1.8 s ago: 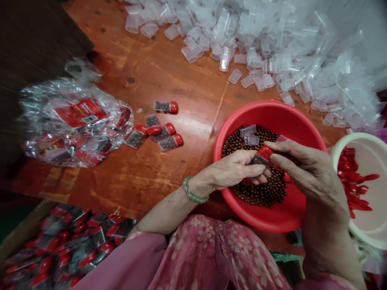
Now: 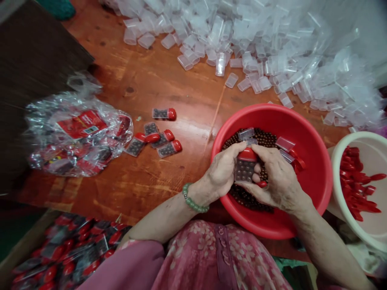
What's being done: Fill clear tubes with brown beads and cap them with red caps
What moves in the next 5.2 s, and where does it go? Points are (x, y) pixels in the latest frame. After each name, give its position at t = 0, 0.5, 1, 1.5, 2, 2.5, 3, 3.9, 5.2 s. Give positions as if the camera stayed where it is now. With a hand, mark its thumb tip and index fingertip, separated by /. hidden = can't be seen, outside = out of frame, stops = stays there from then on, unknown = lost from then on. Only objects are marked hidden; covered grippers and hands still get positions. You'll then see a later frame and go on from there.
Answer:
clear bead tube with red cap: (245, 165) (244, 169) (194, 138) (145, 122) stops
clear plastic tube: (252, 142) (252, 142) (252, 142) (252, 142) (250, 156) (255, 157) (255, 157) (258, 158) (260, 166)
red plastic cap: (262, 184) (262, 184) (262, 184) (262, 184) (262, 184) (262, 184) (262, 184) (262, 184) (313, 163)
left hand: (247, 143)/(261, 156) (240, 151)/(259, 157) (195, 122)/(214, 124) (193, 133)/(194, 120) (238, 152)/(243, 148) (236, 153)/(243, 152) (236, 152)/(243, 151) (261, 169)/(264, 149) (270, 174)/(264, 166)
right hand: (238, 180)/(247, 145) (239, 184)/(246, 152) (264, 174)/(260, 153) (256, 155)/(256, 149) (248, 159)/(245, 151) (255, 156)/(253, 158) unknown

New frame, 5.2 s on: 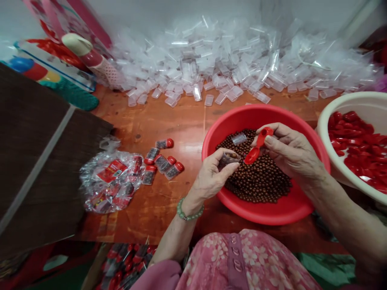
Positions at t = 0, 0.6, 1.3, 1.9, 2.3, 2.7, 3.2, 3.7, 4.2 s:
clear plastic tube: (229, 161) (229, 154) (235, 158) (237, 159) (240, 159) (235, 157) (233, 157) (223, 151) (221, 155)
red plastic cap: (259, 145) (253, 152) (254, 149) (255, 145) (250, 142) (250, 143) (236, 150) (226, 144) (224, 143)
left hand: (242, 165)/(239, 160) (246, 156)/(238, 150) (251, 162)/(244, 160) (246, 161)/(249, 158) (245, 162)/(248, 160) (245, 160)/(245, 160) (245, 163)/(244, 164) (240, 151)/(244, 156) (219, 134)/(237, 159)
right hand: (263, 137)/(259, 133) (255, 156)/(251, 148) (255, 158)/(243, 155) (253, 147)/(258, 140) (250, 144)/(256, 139) (250, 147)/(254, 142) (239, 154)/(239, 151) (229, 164)/(227, 140) (229, 164)/(223, 138)

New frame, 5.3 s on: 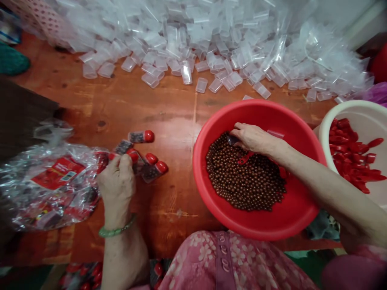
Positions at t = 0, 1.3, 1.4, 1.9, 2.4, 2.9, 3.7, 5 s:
clear plastic tube: (233, 139) (227, 170) (225, 178) (236, 185) (231, 174) (229, 166) (239, 170) (234, 191)
red plastic cap: (245, 159) (245, 159) (245, 159) (245, 159) (248, 155) (241, 153) (250, 157) (263, 190)
right hand: (238, 142)/(232, 136) (219, 177)/(228, 174) (217, 182)/(226, 181) (223, 182)/(231, 189) (255, 167)/(252, 170) (248, 155)/(249, 157) (265, 165)/(248, 158) (279, 203)/(272, 193)

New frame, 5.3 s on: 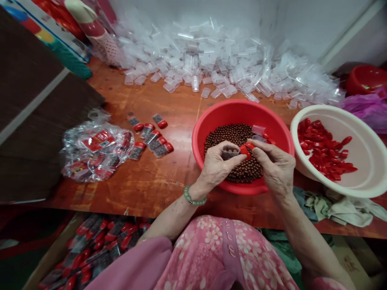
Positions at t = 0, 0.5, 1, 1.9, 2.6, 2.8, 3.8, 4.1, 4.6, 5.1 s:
clear plastic tube: (230, 152) (242, 155) (243, 164) (243, 164) (242, 163) (242, 164) (127, 166) stops
red plastic cap: (247, 149) (263, 146) (249, 158) (244, 158) (244, 158) (243, 158) (132, 173) stops
clear plastic tube: hidden hidden hidden hidden hidden hidden (254, 136) (244, 131) (229, 149) (230, 150)
red plastic cap: hidden hidden hidden hidden hidden hidden hidden hidden (235, 151) (231, 170)
left hand: (248, 155)/(239, 154) (258, 154)/(256, 153) (262, 176)/(254, 171) (258, 173)/(255, 171) (256, 172)/(250, 170) (255, 169)/(250, 169) unknown
right hand: (251, 151)/(250, 143) (263, 152)/(264, 141) (252, 162)/(249, 158) (246, 164)/(246, 157) (234, 170)/(239, 150) (235, 169)/(238, 150) (256, 132)/(258, 133) (245, 132)/(246, 133) (236, 146)/(221, 142) (233, 152)/(226, 155)

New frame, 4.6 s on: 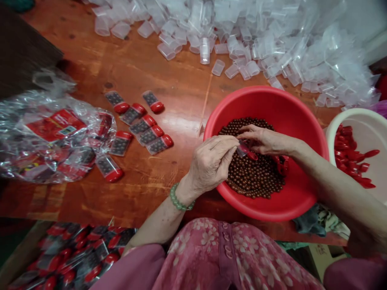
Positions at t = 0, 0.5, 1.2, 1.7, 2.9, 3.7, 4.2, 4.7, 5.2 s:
clear plastic tube: (243, 150) (245, 152) (255, 137) hidden (252, 153) (254, 152) (251, 149) (252, 152) (252, 145)
red plastic cap: (252, 155) (244, 176) stops
left hand: (234, 149)/(241, 146) (234, 150)/(240, 147) (234, 149)/(240, 148) (227, 148)/(237, 144) (261, 159)/(258, 152) (264, 162)/(262, 155) (270, 158)/(262, 149) (266, 164)/(269, 148) (261, 155)/(263, 142)
right hand: (252, 147)/(234, 140) (248, 155)/(238, 156) (260, 131)/(259, 137) (234, 158)/(227, 159) (268, 164)/(258, 155) (267, 165)/(265, 148) (259, 168)/(246, 137) (262, 159)/(252, 141) (269, 154)/(274, 149)

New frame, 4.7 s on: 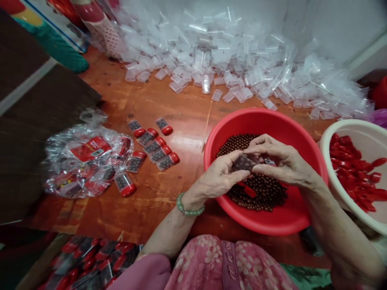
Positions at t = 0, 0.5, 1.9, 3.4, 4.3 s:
clear plastic tube: (244, 164) (244, 157) (236, 148) (244, 157) (239, 156)
red plastic cap: (247, 189) (247, 189) (256, 147) (251, 151) (245, 150)
left hand: (256, 173)/(259, 159) (251, 165)/(254, 154) (249, 148)/(245, 145) (250, 161)/(249, 163) (250, 160)/(246, 164)
right hand: (252, 169)/(243, 154) (258, 165)/(264, 160) (258, 149)/(257, 142) (254, 156)/(248, 146) (234, 171)/(237, 135)

